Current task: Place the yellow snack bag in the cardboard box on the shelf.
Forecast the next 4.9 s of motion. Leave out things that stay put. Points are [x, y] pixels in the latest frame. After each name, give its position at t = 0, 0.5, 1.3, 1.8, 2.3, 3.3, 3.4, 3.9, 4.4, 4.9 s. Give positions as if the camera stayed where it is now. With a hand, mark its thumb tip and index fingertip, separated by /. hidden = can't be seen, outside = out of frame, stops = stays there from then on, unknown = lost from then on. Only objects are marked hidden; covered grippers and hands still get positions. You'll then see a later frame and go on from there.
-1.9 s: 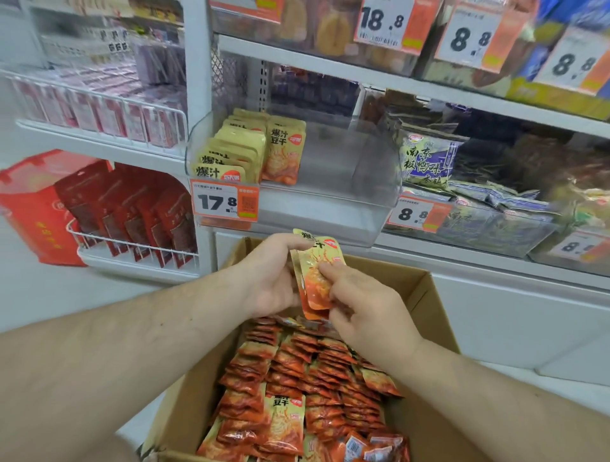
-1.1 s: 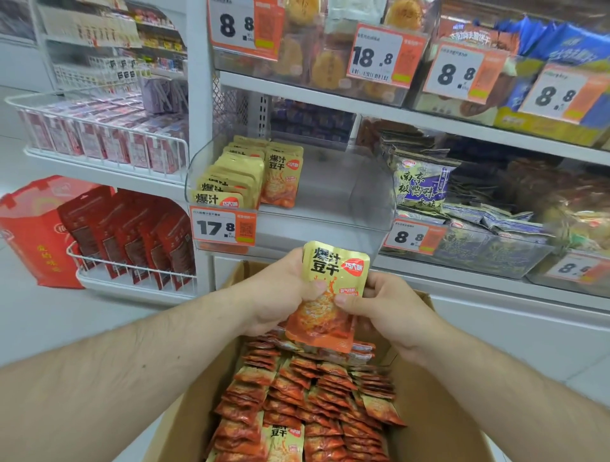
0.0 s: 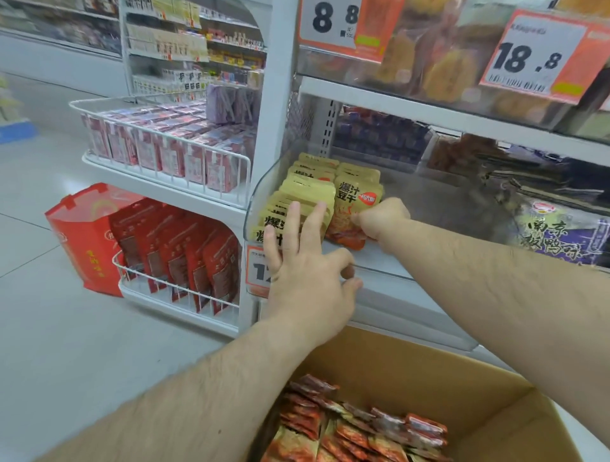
yellow-orange snack bag: hidden hidden hidden hidden hidden [344, 452] [338, 459] [361, 449] [385, 434] [448, 436]
yellow-orange snack bag: outside outside outside outside outside outside outside [445, 413] [422, 428] [454, 427]
left hand: [361, 277]/[352, 278] [362, 275]/[352, 274] [385, 328]/[388, 318] [346, 446]/[354, 434] [345, 457]/[345, 453] [355, 423]/[363, 394] [349, 423]/[360, 410] [367, 378]/[375, 404] [428, 355]/[425, 379] [467, 420]/[449, 326]
right hand: [349, 214]/[362, 214] [356, 216]/[357, 214] [390, 260]/[384, 260] outside outside outside outside [471, 426]/[482, 430] outside [460, 458]/[452, 401]

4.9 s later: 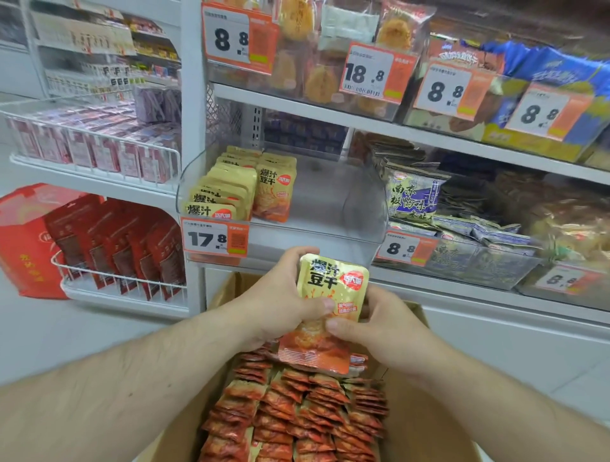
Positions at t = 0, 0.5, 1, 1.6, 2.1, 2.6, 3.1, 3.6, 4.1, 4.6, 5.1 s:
yellow-orange snack bag: [320, 318] [330, 189] [278, 202] [277, 197] hidden hidden hidden hidden hidden hidden hidden
yellow-orange snack bag: [324, 312] [330, 186] [278, 198] [277, 195] stops
yellow-orange snack bag: hidden hidden hidden hidden hidden hidden [258, 349] [243, 331] [232, 340] [264, 332] [295, 326]
yellow-orange snack bag: hidden hidden hidden hidden hidden hidden hidden hidden [264, 395] [317, 303] [298, 314]
left hand: [330, 306]/[322, 254] [278, 242]/[276, 201] [263, 253]/[274, 218] [264, 254]/[274, 216] [269, 253]/[274, 212] [269, 354]/[275, 339] [255, 339]/[248, 341] [243, 335]/[244, 328] [234, 340]/[235, 331] [255, 327]/[267, 325] [302, 311]/[310, 302]
right hand: [325, 327]/[324, 299] [323, 200]/[327, 187] [267, 204]/[283, 202] [271, 197]/[278, 203] [287, 196]/[305, 203] [291, 343]/[290, 344] [267, 379]/[266, 381] [264, 371]/[261, 349] [261, 402]/[253, 408] [334, 341]/[336, 347] [324, 357]/[324, 360]

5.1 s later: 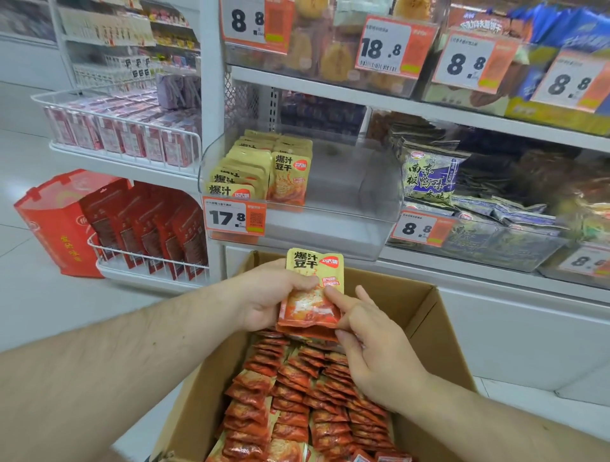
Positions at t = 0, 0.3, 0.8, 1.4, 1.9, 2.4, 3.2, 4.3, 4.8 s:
yellow-orange snack bag: [310, 298] [313, 289] [325, 282] [301, 180] [290, 185] [289, 187] hidden hidden hidden
yellow-orange snack bag: [313, 288] [315, 286] [327, 278] [302, 177] [291, 183] [289, 185] stops
yellow-orange snack bag: hidden hidden hidden hidden hidden hidden [269, 317] [250, 315] [247, 320]
left hand: [317, 285]/[325, 277] [320, 284]/[322, 262] [334, 262]/[338, 249] [280, 228]/[284, 183] [271, 232]/[286, 192] [272, 232]/[286, 192] [265, 303]/[273, 287] [256, 308]/[257, 271] [248, 314]/[258, 274]
right hand: [337, 326]/[337, 328] [357, 307]/[356, 281] [333, 278]/[334, 274] [302, 180]/[307, 171] [290, 182]/[302, 182] [291, 183]/[301, 184] [283, 328]/[279, 329] [276, 362]/[274, 353] [269, 384]/[265, 382]

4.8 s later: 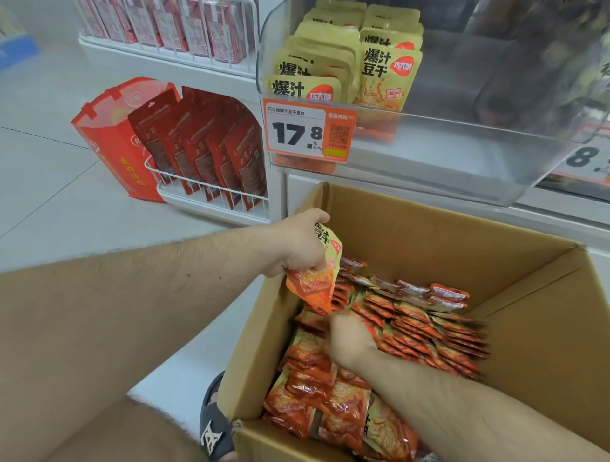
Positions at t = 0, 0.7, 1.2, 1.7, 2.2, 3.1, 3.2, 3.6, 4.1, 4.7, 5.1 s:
yellow-orange snack bag: [316, 269] [383, 255] [425, 251] [443, 268] [445, 210] [380, 93] [379, 93] [376, 94] hidden hidden hidden
yellow-orange snack bag: [334, 329] [487, 262] [443, 254] [465, 270] [465, 202] [383, 84] stops
left hand: [318, 263]/[329, 214] [377, 263]/[418, 190] [435, 244]/[442, 147] [453, 259]/[445, 143] [463, 198]/[442, 96] [352, 170]/[382, 92] [353, 170]/[383, 92] [355, 171]/[383, 93] [361, 178]/[378, 127] [332, 279]/[345, 267] [339, 260]/[310, 262]
right hand: [334, 333]/[329, 329] [504, 313]/[504, 309] [506, 323]/[499, 273] [454, 268]/[470, 224] [458, 220]/[473, 179] [375, 96]/[401, 69] [377, 93]/[415, 58] [375, 95]/[414, 52] [442, 79]/[444, 40] [331, 360]/[329, 358] [370, 305]/[372, 309]

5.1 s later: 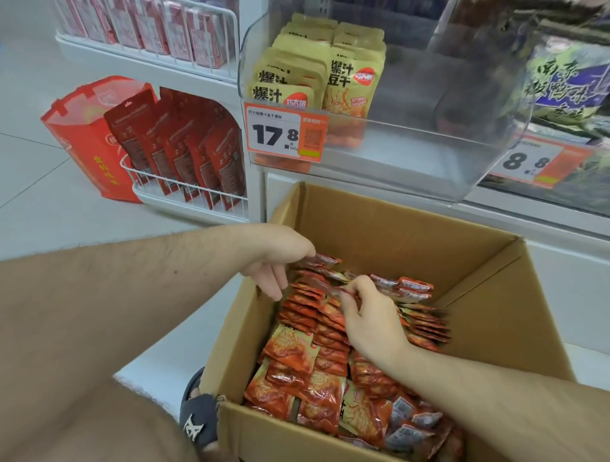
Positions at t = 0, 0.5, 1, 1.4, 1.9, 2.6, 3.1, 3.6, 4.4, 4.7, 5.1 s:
yellow-orange snack bag: [310, 265] [299, 255] [299, 257] [324, 269] [375, 269] [409, 251] [460, 152] [366, 104] [351, 105] [355, 103] hidden
yellow-orange snack bag: [291, 348] [287, 344] [294, 337] [378, 298] [402, 234] [412, 246] [462, 147] [368, 103] [354, 106] [357, 105] [349, 108]
left hand: [314, 251]/[288, 255] [297, 256]/[305, 206] [297, 258]/[303, 204] [323, 271]/[323, 204] [370, 260]/[408, 232] [398, 247]/[424, 215] [367, 153]/[368, 114] [329, 164]/[342, 92] [328, 170]/[343, 94] [333, 171]/[347, 113] [317, 246]/[324, 222]
right hand: [343, 292]/[345, 296] [296, 369]/[308, 353] [321, 347]/[319, 353] [389, 295]/[398, 297] [437, 287]/[438, 287] [421, 259]/[436, 220] [457, 173]/[463, 152] [358, 113]/[369, 103] [338, 117]/[357, 113] [360, 106]/[388, 102] [330, 292]/[331, 290]

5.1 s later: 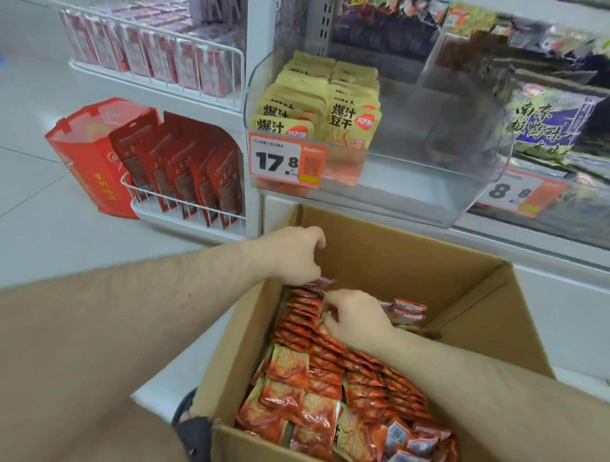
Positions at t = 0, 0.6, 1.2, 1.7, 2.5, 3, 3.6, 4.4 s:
yellow-orange snack bag: hidden [310, 301] [330, 294] [320, 302] [353, 289] [385, 230] [396, 106] [348, 147]
yellow-orange snack bag: hidden hidden hidden [404, 312] [373, 262] [390, 224] [399, 100] [349, 143]
left hand: [314, 268]/[321, 244] [318, 294]/[306, 289] [330, 287]/[324, 242] [323, 301]/[319, 249] [372, 244]/[364, 216] [387, 226]/[385, 127] [331, 183]/[343, 139] [326, 193]/[344, 154]
right hand: [326, 312]/[327, 311] [328, 330]/[331, 327] [373, 314]/[381, 308] [416, 319]/[412, 318] [395, 310]/[389, 296] [398, 233]/[401, 201] [400, 111]/[401, 88] [343, 149]/[366, 142]

